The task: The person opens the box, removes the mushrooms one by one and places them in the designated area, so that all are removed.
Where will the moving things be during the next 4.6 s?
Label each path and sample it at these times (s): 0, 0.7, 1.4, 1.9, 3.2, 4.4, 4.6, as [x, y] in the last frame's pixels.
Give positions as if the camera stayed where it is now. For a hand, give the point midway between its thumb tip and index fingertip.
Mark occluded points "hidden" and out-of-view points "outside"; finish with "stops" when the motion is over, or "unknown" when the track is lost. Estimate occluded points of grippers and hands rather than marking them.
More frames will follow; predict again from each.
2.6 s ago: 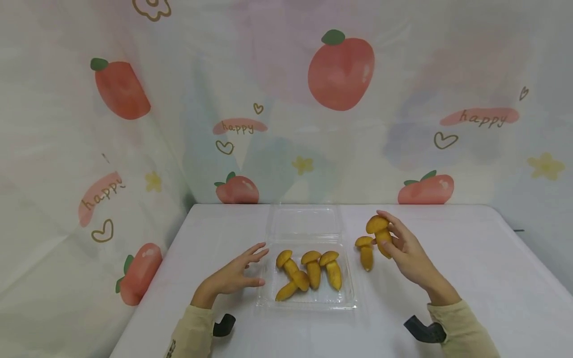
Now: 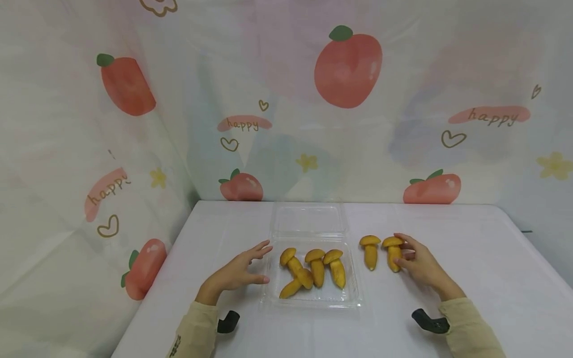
right hand: [403, 247] [402, 247] [402, 247] [404, 245] [387, 237] [351, 254] [347, 258]

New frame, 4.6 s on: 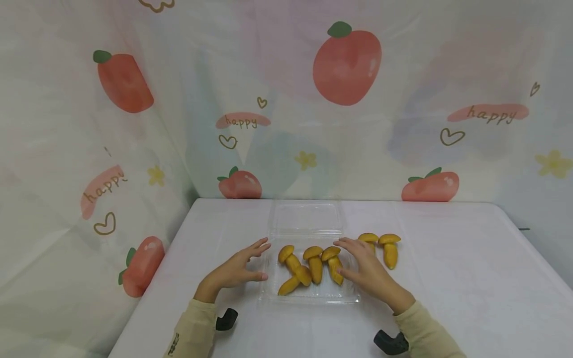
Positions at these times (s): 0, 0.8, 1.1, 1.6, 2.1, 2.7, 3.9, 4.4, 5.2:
yellow toy mushroom: [334, 265] [334, 265] [332, 273] [333, 280] [333, 280] [334, 274] [340, 258] [354, 246] [371, 235]
right hand: [345, 256] [341, 263] [343, 266] [343, 267] [343, 267] [342, 261] [350, 249] [364, 237] [377, 229]

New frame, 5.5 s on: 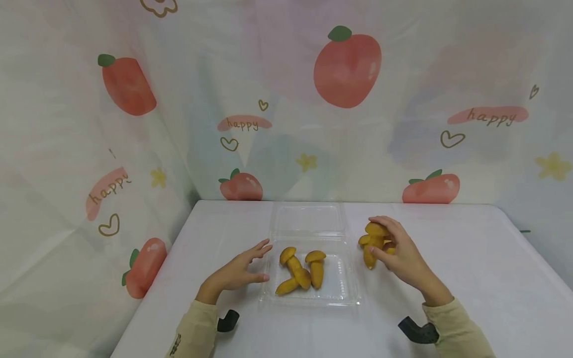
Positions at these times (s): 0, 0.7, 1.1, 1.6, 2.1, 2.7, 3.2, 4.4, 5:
yellow toy mushroom: [376, 236] [391, 234] [397, 234] [404, 238] [414, 241] [417, 249] [414, 252] stops
right hand: [378, 233] [393, 231] [401, 231] [408, 232] [418, 235] [422, 242] [420, 245] [421, 244] [419, 235]

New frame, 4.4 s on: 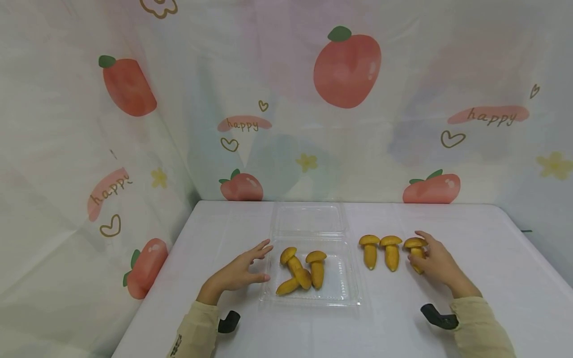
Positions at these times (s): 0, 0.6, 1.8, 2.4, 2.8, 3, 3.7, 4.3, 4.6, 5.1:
yellow toy mushroom: [317, 268] [317, 268] [317, 268] [317, 268] [317, 268] [317, 268] [317, 268] [317, 272] [316, 279] [319, 280]
right hand: [421, 244] [420, 235] [370, 241] [353, 250] [341, 259] [335, 264] [324, 270] [323, 275] [324, 273] [327, 272]

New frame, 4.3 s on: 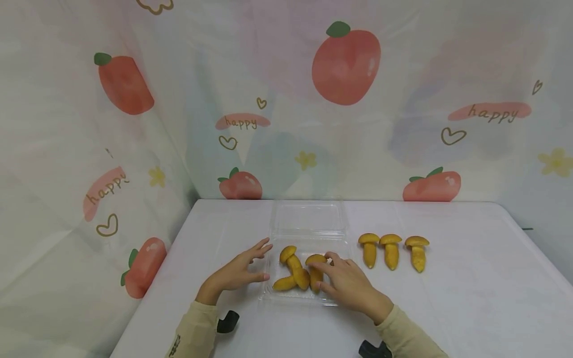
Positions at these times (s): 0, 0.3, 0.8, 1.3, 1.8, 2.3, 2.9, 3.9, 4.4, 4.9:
yellow toy mushroom: [316, 271] [315, 278] [318, 279] [320, 276] [321, 269] [340, 255] [359, 248] [383, 238] [397, 237] [413, 235]
right hand: [322, 274] [323, 273] [326, 271] [328, 265] [332, 258] [347, 245] [364, 237] [390, 227] [404, 225] [421, 223]

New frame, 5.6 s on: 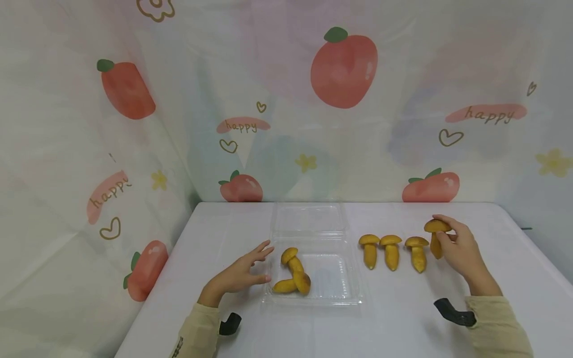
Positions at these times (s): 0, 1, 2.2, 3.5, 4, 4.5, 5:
yellow toy mushroom: [437, 236] [441, 249] stops
right hand: [443, 222] [452, 235] [455, 233] [402, 229] [379, 237] [367, 243] [358, 248]

